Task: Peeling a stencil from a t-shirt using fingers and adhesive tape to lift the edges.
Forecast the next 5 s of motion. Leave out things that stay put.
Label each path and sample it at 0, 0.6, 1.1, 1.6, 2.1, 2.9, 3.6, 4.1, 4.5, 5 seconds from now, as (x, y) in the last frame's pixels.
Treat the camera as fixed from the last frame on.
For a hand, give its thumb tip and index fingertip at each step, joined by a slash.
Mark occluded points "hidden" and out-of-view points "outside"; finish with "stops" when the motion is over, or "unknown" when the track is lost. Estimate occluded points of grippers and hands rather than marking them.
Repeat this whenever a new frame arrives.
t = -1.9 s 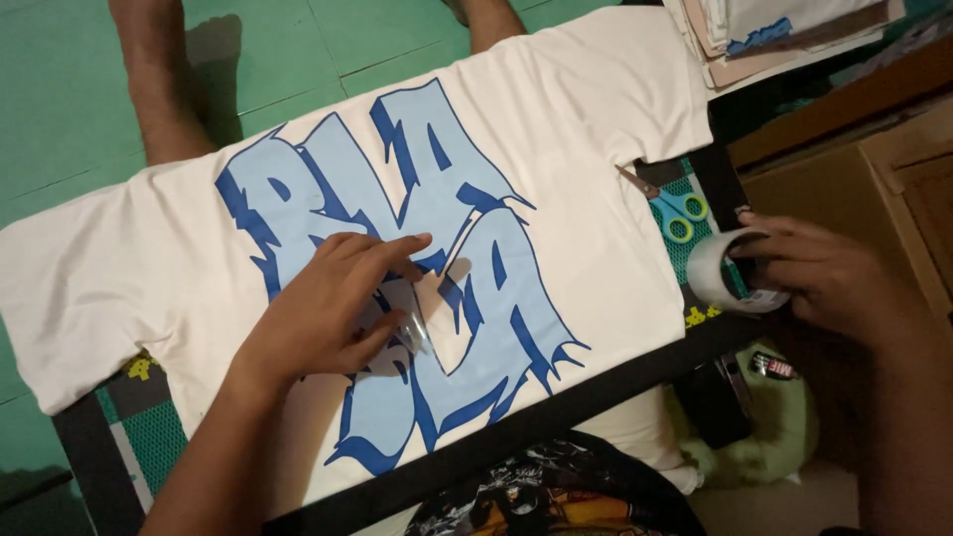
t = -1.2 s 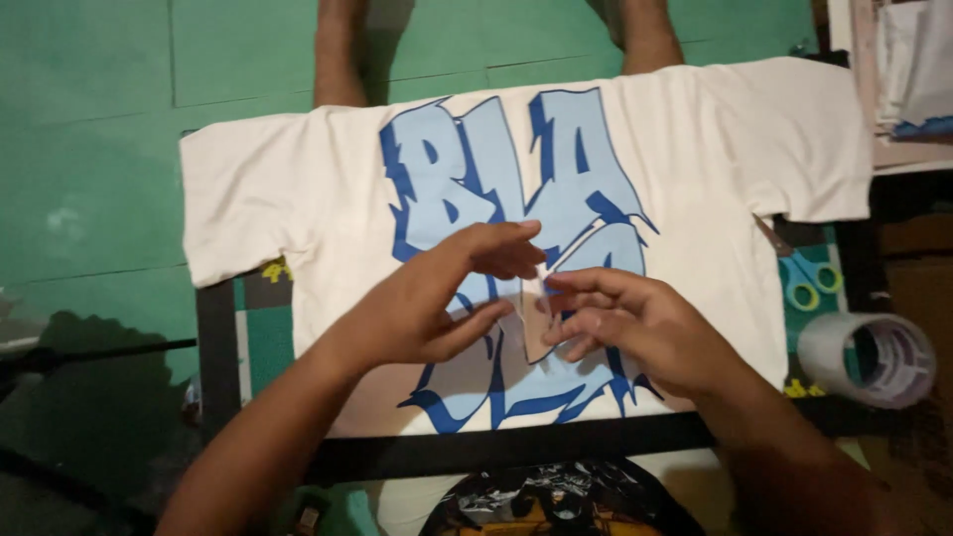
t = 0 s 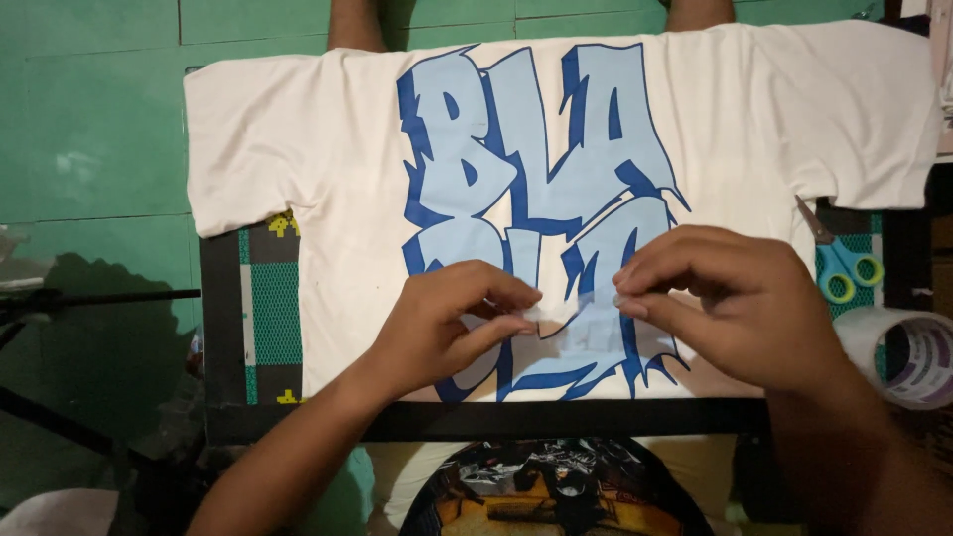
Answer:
strip of clear tape: (576, 317) (567, 321) (561, 322) (555, 315) (570, 322) (563, 314) (593, 333) (579, 329) (565, 308) (558, 308)
left hand: (529, 327)/(532, 302) (543, 293)/(546, 286) (539, 287)/(548, 285) (549, 276)/(565, 251) (578, 289)/(596, 240) (558, 249)/(557, 236) (574, 252)/(555, 351) (556, 285)/(551, 302) (547, 266)/(550, 261) (555, 269)/(543, 249)
right hand: (635, 315)/(630, 296) (596, 367)/(594, 368) (570, 387)/(565, 375) (551, 376)/(546, 364) (559, 391)/(550, 376) (585, 393)/(575, 377) (630, 384)/(630, 366) (601, 402)/(599, 384) (568, 361)/(566, 360) (561, 370)/(552, 360)

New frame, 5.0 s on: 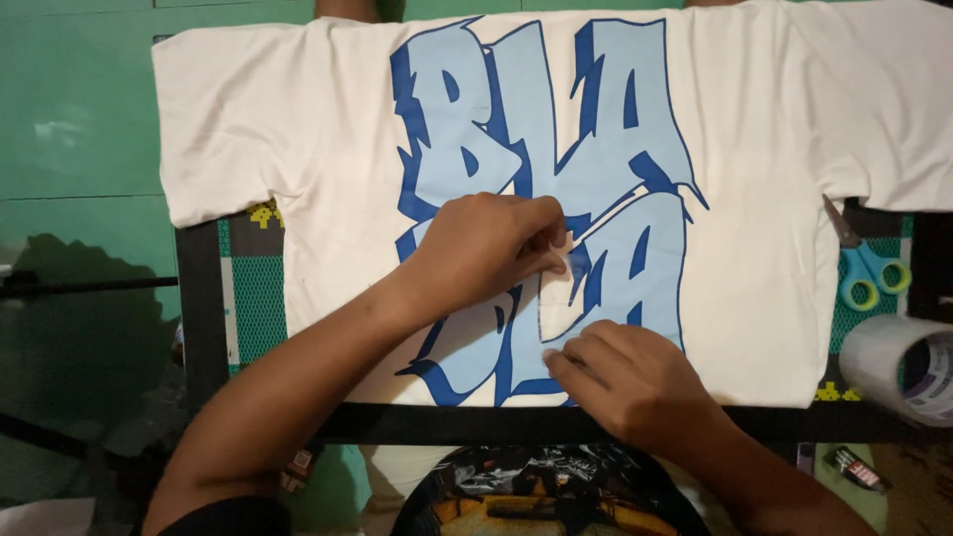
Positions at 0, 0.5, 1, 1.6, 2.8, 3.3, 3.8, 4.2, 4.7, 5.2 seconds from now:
strip of clear tape: (561, 305) (565, 303) (614, 275) (612, 291) (614, 299) (615, 306) (585, 305) (586, 309) (574, 313) (565, 305)
left hand: (561, 264)/(548, 243) (571, 257)/(555, 237) (568, 291)/(601, 198) (557, 368)/(590, 249) (606, 346)/(604, 254) (554, 392)/(603, 268) (534, 331)/(584, 254) (558, 344)/(588, 265) (563, 282)/(576, 269) (553, 261)/(561, 234)
right hand: (564, 369)/(554, 358) (567, 365)/(566, 356) (609, 335)/(620, 328) (614, 331)/(625, 334) (629, 339)/(627, 328) (626, 349)/(628, 342) (580, 366)/(583, 360) (575, 358)/(579, 353) (560, 365)/(559, 360) (559, 365)/(555, 357)

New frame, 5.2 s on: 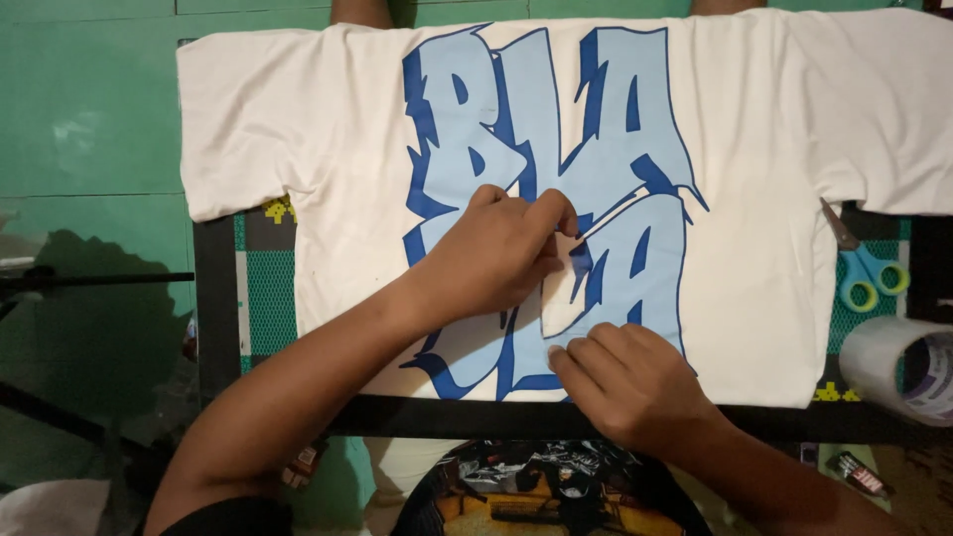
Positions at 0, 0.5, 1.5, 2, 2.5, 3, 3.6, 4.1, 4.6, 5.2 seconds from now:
strip of clear tape: (567, 302) (568, 301) (568, 301) (568, 301) (568, 301) (567, 301) (571, 306) (571, 308) (566, 312) (585, 324)
left hand: (556, 259)/(564, 232) (556, 261)/(561, 230) (559, 260)/(562, 238) (558, 251)/(559, 239) (562, 255)/(555, 258) (563, 254)/(554, 252) (568, 264)/(558, 252) (562, 267)/(562, 246) (557, 277)/(560, 265) (567, 311)/(584, 266)
right hand: (561, 363)/(558, 355) (565, 365)/(560, 353) (569, 365)/(561, 353) (571, 367)/(561, 354) (569, 368)/(559, 355) (572, 370)/(560, 356) (573, 374)/(564, 358) (575, 381)/(564, 358) (559, 383)/(554, 362) (571, 393)/(573, 374)

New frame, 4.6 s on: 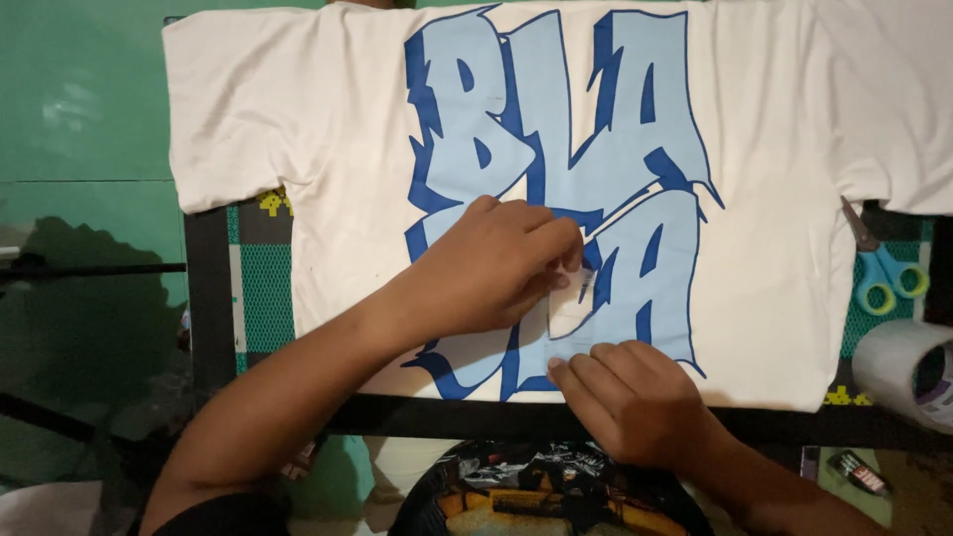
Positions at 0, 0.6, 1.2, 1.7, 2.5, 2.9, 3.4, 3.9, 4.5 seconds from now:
strip of clear tape: (569, 313) (588, 327) (505, 326) (492, 307) (469, 303) stops
left hand: (561, 278)/(564, 266) (571, 314)/(589, 269) (507, 307)/(492, 228) (506, 293)/(508, 232) (478, 282)/(488, 228) (473, 277)/(489, 229) (478, 279)/(492, 230) stops
right hand: (560, 383)/(555, 362) (572, 395)/(575, 376) (582, 349)/(587, 310) (564, 363)/(596, 249) (503, 399)/(536, 285) (552, 392)/(564, 283) (506, 408)/(521, 303) (534, 327)/(535, 251) (554, 349)/(570, 233)

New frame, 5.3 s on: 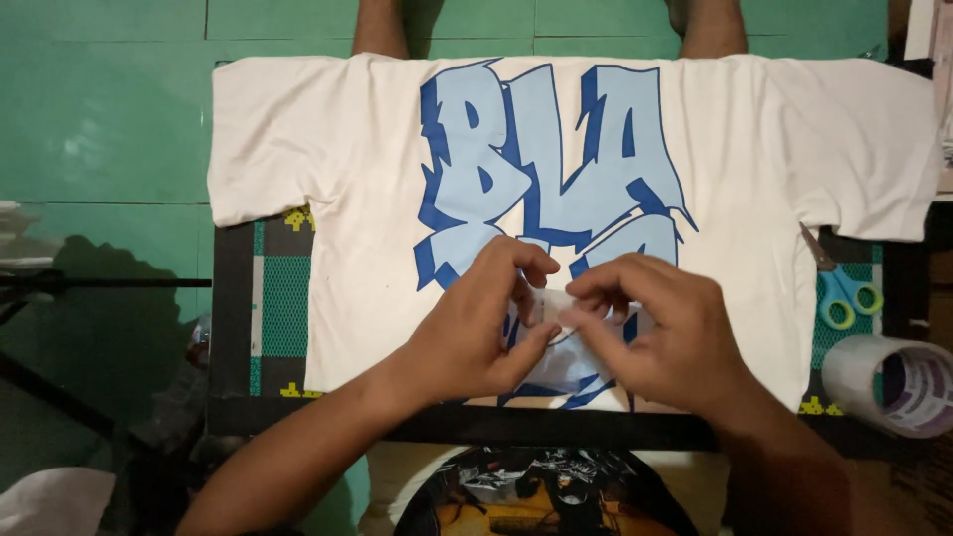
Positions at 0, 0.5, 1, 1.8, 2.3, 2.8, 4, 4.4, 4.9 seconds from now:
left hand: (545, 329)/(553, 267) (548, 325)/(541, 282) (526, 336)/(535, 312) (544, 364)/(542, 366) (545, 369)/(546, 365) (545, 369)/(547, 360) (557, 366)/(549, 367) (557, 376)/(553, 365) (552, 366)/(554, 350)
right hand: (577, 320)/(575, 296) (592, 285)/(592, 270) (604, 260)/(597, 256) (582, 269)/(578, 266) (578, 274)/(576, 266) (579, 276)/(579, 267) (590, 290)/(588, 284) (577, 282)/(574, 277) (572, 284)/(576, 275)

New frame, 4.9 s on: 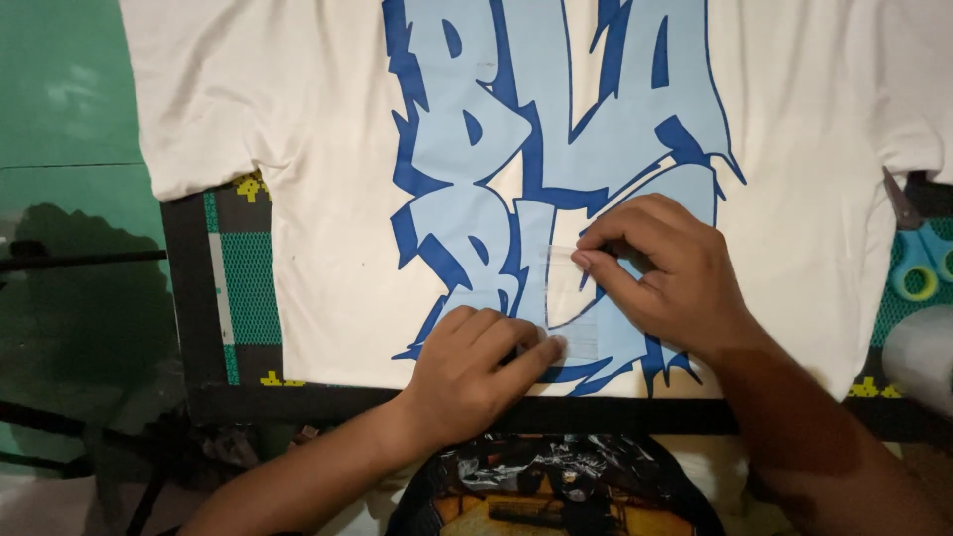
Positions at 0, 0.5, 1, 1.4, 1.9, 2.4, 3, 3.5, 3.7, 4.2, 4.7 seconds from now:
left hand: (556, 357)/(559, 339) (559, 354)/(556, 341) (560, 352)/(555, 338) (557, 348)/(555, 339) (559, 347)/(557, 338) (562, 364)/(561, 343) (568, 349)/(573, 322) (576, 337)/(573, 293) (575, 334)/(565, 271) (575, 332)/(550, 243) (572, 329)/(553, 230)

